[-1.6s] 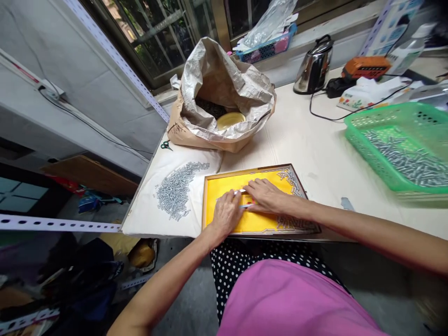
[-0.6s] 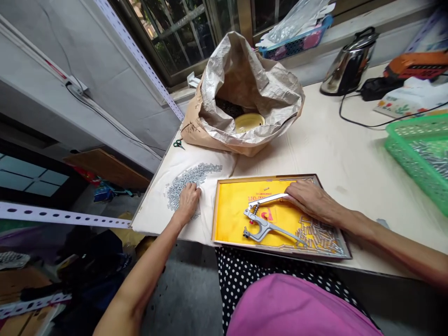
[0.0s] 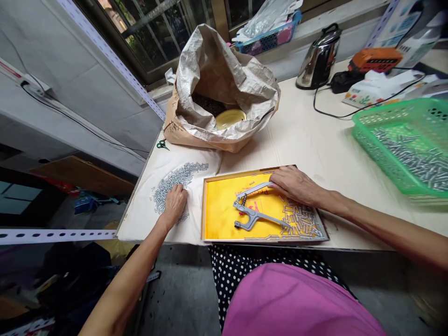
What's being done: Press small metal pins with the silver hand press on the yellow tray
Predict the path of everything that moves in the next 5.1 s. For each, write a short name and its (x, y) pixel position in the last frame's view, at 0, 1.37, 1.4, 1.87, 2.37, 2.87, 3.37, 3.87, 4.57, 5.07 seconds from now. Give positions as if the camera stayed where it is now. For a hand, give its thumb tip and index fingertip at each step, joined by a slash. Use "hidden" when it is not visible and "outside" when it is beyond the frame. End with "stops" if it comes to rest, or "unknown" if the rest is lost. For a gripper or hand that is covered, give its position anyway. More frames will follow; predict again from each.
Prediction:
left hand: (185, 194)/(187, 199) (238, 224)/(235, 228) (238, 224)/(235, 229) (239, 229)/(235, 235) (238, 228)/(232, 237) (252, 225)/(252, 202) (251, 206)/(248, 200) (265, 226)/(264, 220) (186, 184)/(187, 187) (188, 183)/(191, 186)
right hand: (269, 187)/(275, 188) (262, 189)/(266, 190) (262, 190)/(266, 191) (262, 191)/(263, 193) (264, 231)/(256, 194) (261, 220)/(253, 200) (256, 202)/(259, 201) (270, 186)/(274, 190) (275, 189)/(277, 193) (270, 190)/(275, 195)

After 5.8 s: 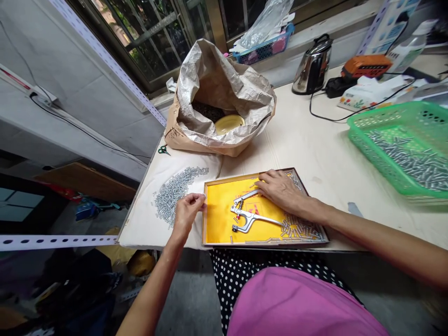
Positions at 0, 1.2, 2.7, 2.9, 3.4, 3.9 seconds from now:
silver hand press: (251, 209) (244, 220) (250, 205) (251, 206) (251, 207) (256, 210)
small metal pin: (204, 196) (188, 219) (240, 223) (240, 224) (240, 225) hidden
left hand: (208, 197)/(205, 200) (191, 217)/(190, 221) (247, 225)/(238, 228) (248, 226)/(239, 229) (245, 226)/(238, 231) (260, 218)/(257, 197)
right hand: (253, 190)/(256, 191) (209, 204)/(208, 203) (265, 214)/(263, 219) (262, 221)/(256, 205) (261, 218)/(253, 191) (260, 216)/(255, 201)

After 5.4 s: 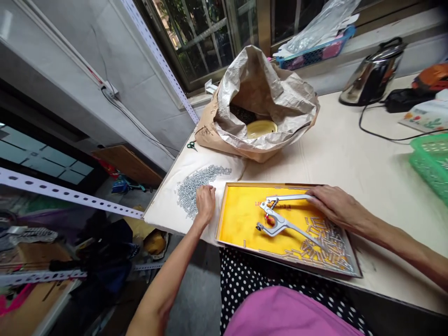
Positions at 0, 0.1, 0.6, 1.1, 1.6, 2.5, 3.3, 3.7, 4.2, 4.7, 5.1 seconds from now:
silver hand press: (281, 215) (278, 220) (271, 222) (272, 221) (277, 216) (279, 217) (276, 219) (276, 218) (278, 219) (277, 223) (278, 224)
small metal pin: hidden hidden hidden hidden (241, 208) (261, 228) (262, 234) stops
left hand: (215, 189)/(216, 190) (211, 193)/(212, 195) (210, 197)/(213, 198) (208, 200)/(211, 204) (240, 208)/(239, 208) (260, 229)/(259, 234) (260, 237)/(256, 242) stops
right hand: (309, 200)/(307, 201) (301, 203)/(299, 204) (288, 203)/(289, 205) (288, 203)/(289, 204) (294, 199)/(296, 201) (293, 200)/(294, 202) (284, 197)/(284, 199) (283, 197)/(286, 199) (283, 203)/(282, 199) (291, 239)/(282, 201) (295, 243)/(286, 204)

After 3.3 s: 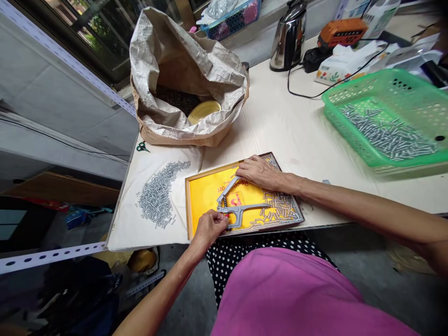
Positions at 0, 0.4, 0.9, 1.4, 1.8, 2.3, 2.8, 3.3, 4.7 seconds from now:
left hand: (227, 221)/(225, 226) (227, 220)/(226, 225) (228, 220)/(226, 227) (228, 219)/(227, 225) (228, 219)/(227, 225) (228, 219)/(227, 225) (229, 219)/(227, 224) (240, 218)/(232, 195) (245, 207)/(245, 205)
right hand: (238, 177)/(240, 178) (238, 176)/(242, 177) (238, 182)/(238, 179) (251, 213)/(237, 180) (255, 214)/(240, 183) (247, 183)/(244, 185) (250, 216)/(241, 180) (249, 210)/(237, 188) (247, 172)/(252, 174)

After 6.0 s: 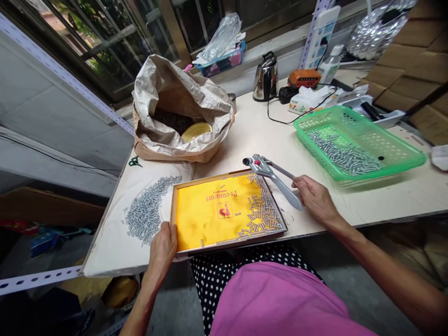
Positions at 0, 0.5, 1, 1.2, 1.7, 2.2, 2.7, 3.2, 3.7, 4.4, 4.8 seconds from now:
silver hand press: (270, 174) (275, 160) (270, 164) (239, 187) (213, 214) (218, 212) (213, 211) (211, 220) (211, 220) (216, 209) (216, 209)
small metal pin: hidden hidden hidden hidden hidden hidden (170, 198) (171, 203) (174, 216) (207, 228) (207, 228)
left hand: (172, 225)/(174, 230) (173, 219)/(169, 216) (181, 218)/(178, 224) (182, 228)/(186, 234) (156, 202)/(162, 201) (161, 198)/(165, 200) (170, 198)/(170, 199) (170, 204)/(171, 203) (175, 216)/(175, 217) (207, 227)/(206, 232) (209, 230)/(206, 235)
right hand: (295, 178)/(293, 188) (303, 166)/(304, 176) (300, 169)/(299, 177) (270, 176)/(272, 182) (222, 194)/(233, 197) (222, 192)/(231, 194) (209, 191)/(214, 192) (166, 206)/(176, 207) (181, 205)/(185, 207) (233, 216)/(232, 220) (229, 216)/(230, 216)

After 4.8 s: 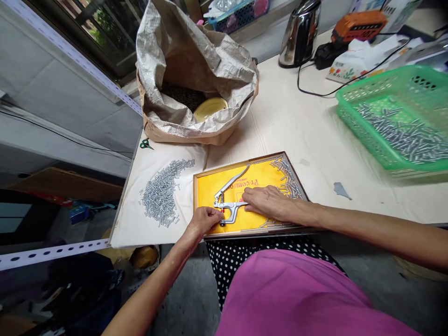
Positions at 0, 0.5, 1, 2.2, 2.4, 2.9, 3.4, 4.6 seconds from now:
silver hand press: (233, 196) (233, 198) (237, 203) (229, 195) (236, 194) (245, 188) (234, 189) (231, 189)
small metal pin: hidden hidden hidden hidden hidden hidden (210, 193) (222, 205)
left hand: (225, 216)/(221, 221) (226, 216)/(220, 220) (240, 206)/(236, 187) (252, 208)/(250, 209) (249, 211)/(249, 205) (179, 187)/(179, 190) (211, 194)/(211, 196) (222, 206)/(220, 211)
right hand: (246, 204)/(247, 203) (244, 207)/(234, 181) (242, 204)/(232, 186) (235, 178)/(237, 182) (245, 176)/(248, 177) (262, 167)/(263, 167) (243, 169)/(249, 172) (235, 170)/(242, 173)

